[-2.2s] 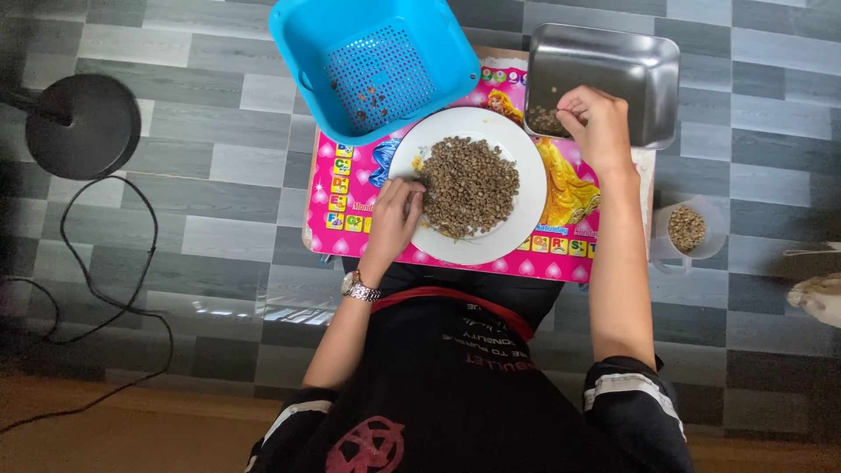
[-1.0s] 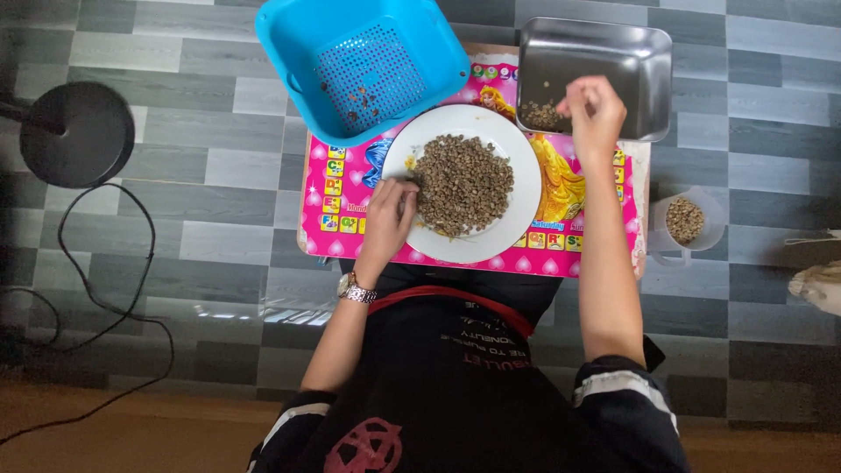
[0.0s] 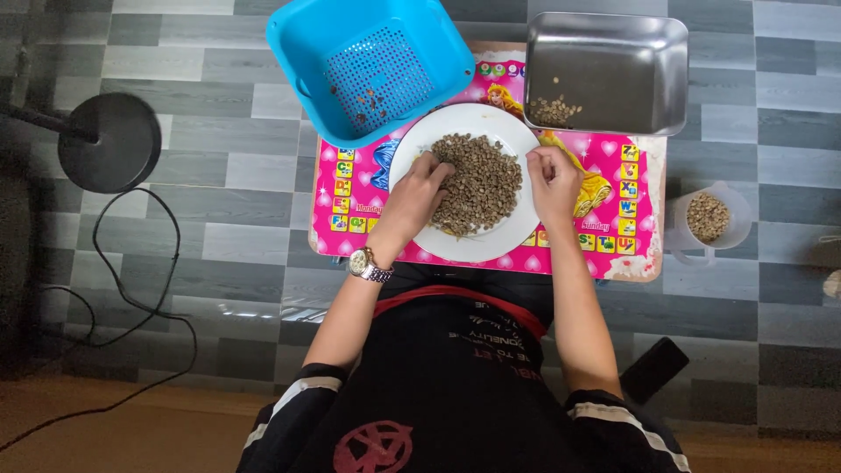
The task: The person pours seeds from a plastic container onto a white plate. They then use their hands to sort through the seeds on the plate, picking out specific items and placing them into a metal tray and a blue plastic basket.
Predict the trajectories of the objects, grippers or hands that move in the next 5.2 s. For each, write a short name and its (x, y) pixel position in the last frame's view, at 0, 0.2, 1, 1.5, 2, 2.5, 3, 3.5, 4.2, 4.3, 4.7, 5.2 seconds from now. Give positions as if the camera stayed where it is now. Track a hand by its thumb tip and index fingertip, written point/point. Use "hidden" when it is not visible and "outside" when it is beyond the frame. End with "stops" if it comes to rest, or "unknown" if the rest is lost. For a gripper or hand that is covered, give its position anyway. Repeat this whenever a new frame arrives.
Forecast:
small brown seed: hidden hidden hidden (448, 173) (470, 164) (497, 177) (550, 87) hidden hidden hidden hidden hidden
small brown seed: hidden hidden hidden hidden hidden hidden hidden hidden (439, 157) (444, 152) (546, 97) (565, 96)
left hand: (443, 194)/(452, 174) (441, 193)/(450, 174) (445, 186)/(449, 179) (448, 179)/(448, 172) (480, 186)/(487, 175) (441, 182)/(447, 175) (389, 188)/(388, 189) (387, 184)/(391, 188) (389, 187)/(392, 190) stops
right hand: (531, 152)/(529, 157) (530, 153)/(529, 158) (530, 154)/(529, 159) (538, 150)/(536, 154) (511, 155)/(475, 148) (520, 154)/(500, 146) (560, 81)/(555, 86) (478, 139)/(475, 130) (444, 161)/(445, 162) (449, 156)/(449, 157) (552, 104)/(547, 96) (570, 101)/(564, 89)

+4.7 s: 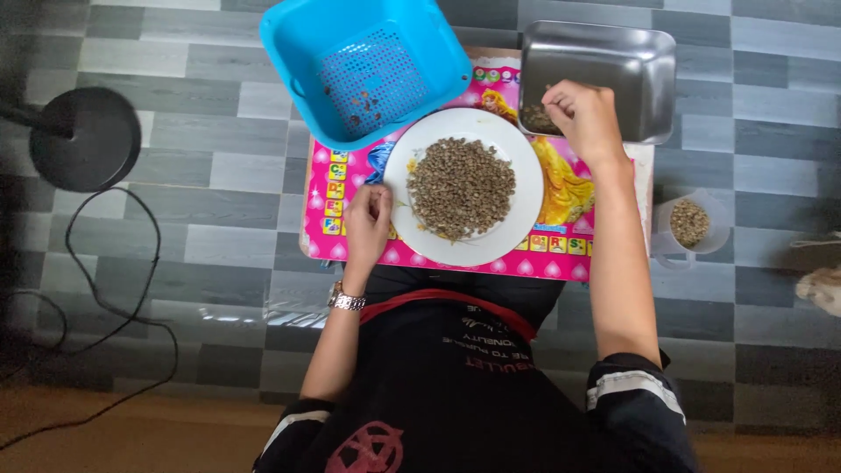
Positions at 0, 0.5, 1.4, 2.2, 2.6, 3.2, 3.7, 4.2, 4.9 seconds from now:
small brown seed: (544, 102) (562, 101) hidden hidden hidden hidden hidden hidden hidden
small brown seed: hidden hidden hidden (441, 152) (536, 110) (559, 106) (561, 109) (558, 106) hidden
right hand: (549, 109)/(545, 101) (567, 107)/(561, 95) (487, 136)/(483, 124) (447, 155)/(443, 155) (541, 113)/(535, 105) (563, 107)/(562, 101) (563, 110)/(560, 102) (568, 105)/(562, 98) (541, 146)/(537, 136)

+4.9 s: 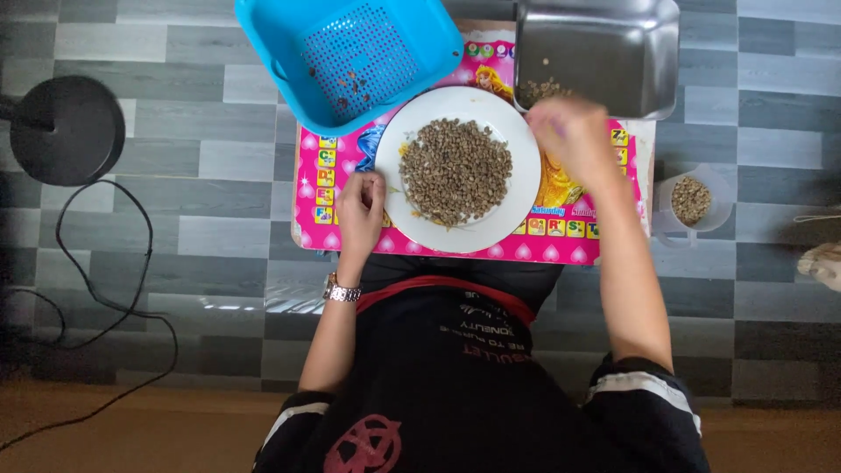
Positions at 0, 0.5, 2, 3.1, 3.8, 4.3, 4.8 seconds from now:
small brown seed: hidden hidden hidden (483, 162) (542, 89) hidden hidden
right hand: (537, 127)/(533, 116) (511, 165)/(497, 143) (550, 90)/(549, 83) (491, 168)/(482, 160) (544, 95)/(538, 83) (545, 100)/(542, 85) (495, 152)/(485, 143)

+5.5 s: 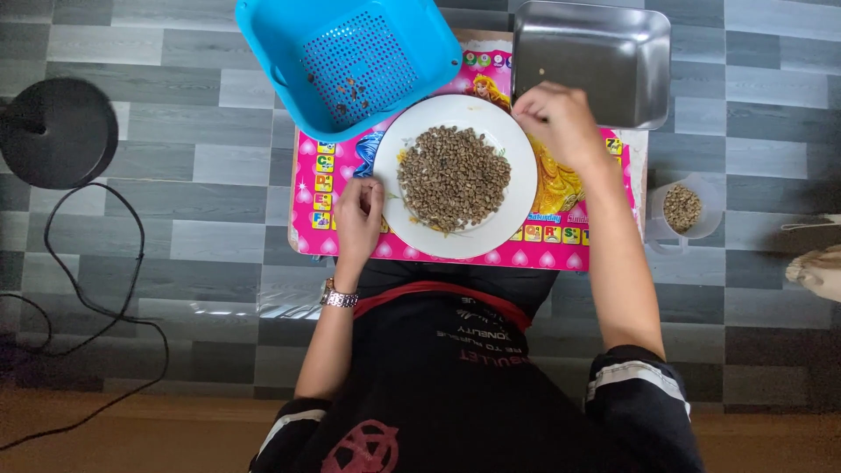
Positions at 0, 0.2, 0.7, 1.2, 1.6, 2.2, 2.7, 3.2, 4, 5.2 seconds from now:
small brown seed: (514, 114) (546, 92) hidden hidden hidden hidden hidden hidden hidden hidden
small brown seed: hidden hidden hidden (488, 158) (490, 158) (535, 95) hidden hidden hidden hidden
dark seed: hidden hidden hidden hidden hidden hidden hidden hidden (440, 163) (359, 72)
left hand: (378, 187)/(381, 189) (379, 189)/(379, 189) (376, 184)/(380, 188) (377, 186)/(381, 189) (378, 187)/(381, 190) (392, 189)/(390, 188) (451, 182)/(449, 171) (434, 168)/(436, 162) (438, 165)/(440, 158) (377, 93)/(369, 89)
right hand: (522, 121)/(517, 114) (550, 98)/(544, 88) (512, 152)/(502, 139) (494, 161)/(493, 155) (495, 163)/(495, 159) (540, 103)/(535, 96) (465, 167)/(463, 162) stops

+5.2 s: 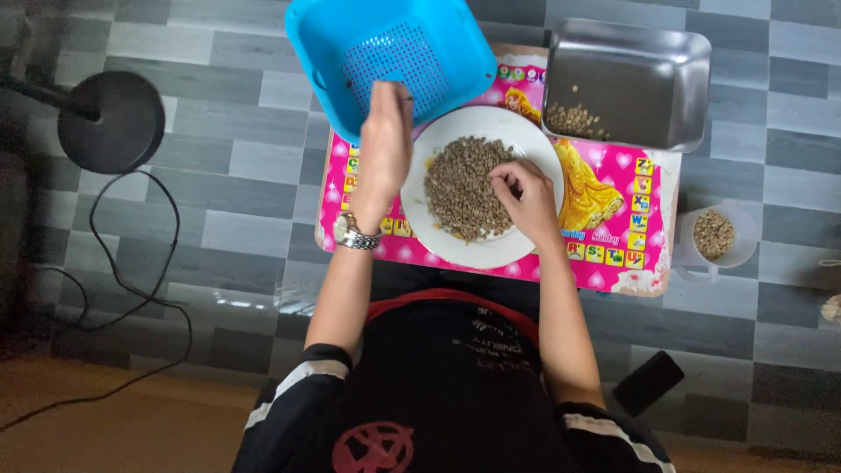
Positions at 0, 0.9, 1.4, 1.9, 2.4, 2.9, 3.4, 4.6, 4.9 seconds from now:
dark seed: hidden (476, 184) (463, 163) hidden hidden hidden hidden hidden hidden
left hand: (411, 107)/(404, 103) (471, 205)/(477, 197) (465, 187)/(469, 183) (396, 97)/(389, 81) (476, 188)/(474, 185) (475, 185)/(470, 178) (476, 182)/(473, 181) (456, 188)/(454, 183) (454, 188)/(452, 183)

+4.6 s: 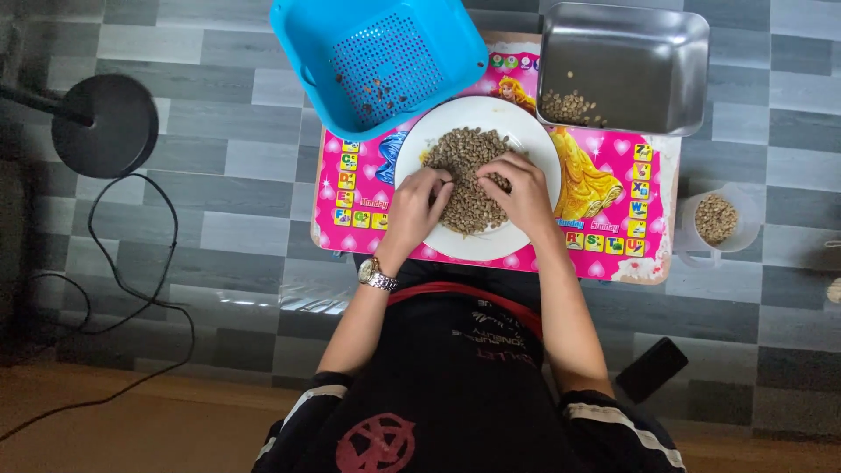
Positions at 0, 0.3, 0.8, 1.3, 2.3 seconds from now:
small brown seed: (477, 176) (482, 174) (494, 168) (561, 113) hidden
right hand: (481, 178)/(477, 174) (484, 174)/(484, 172) (497, 168)/(498, 164) (561, 117)/(561, 111) (483, 175)/(481, 176)

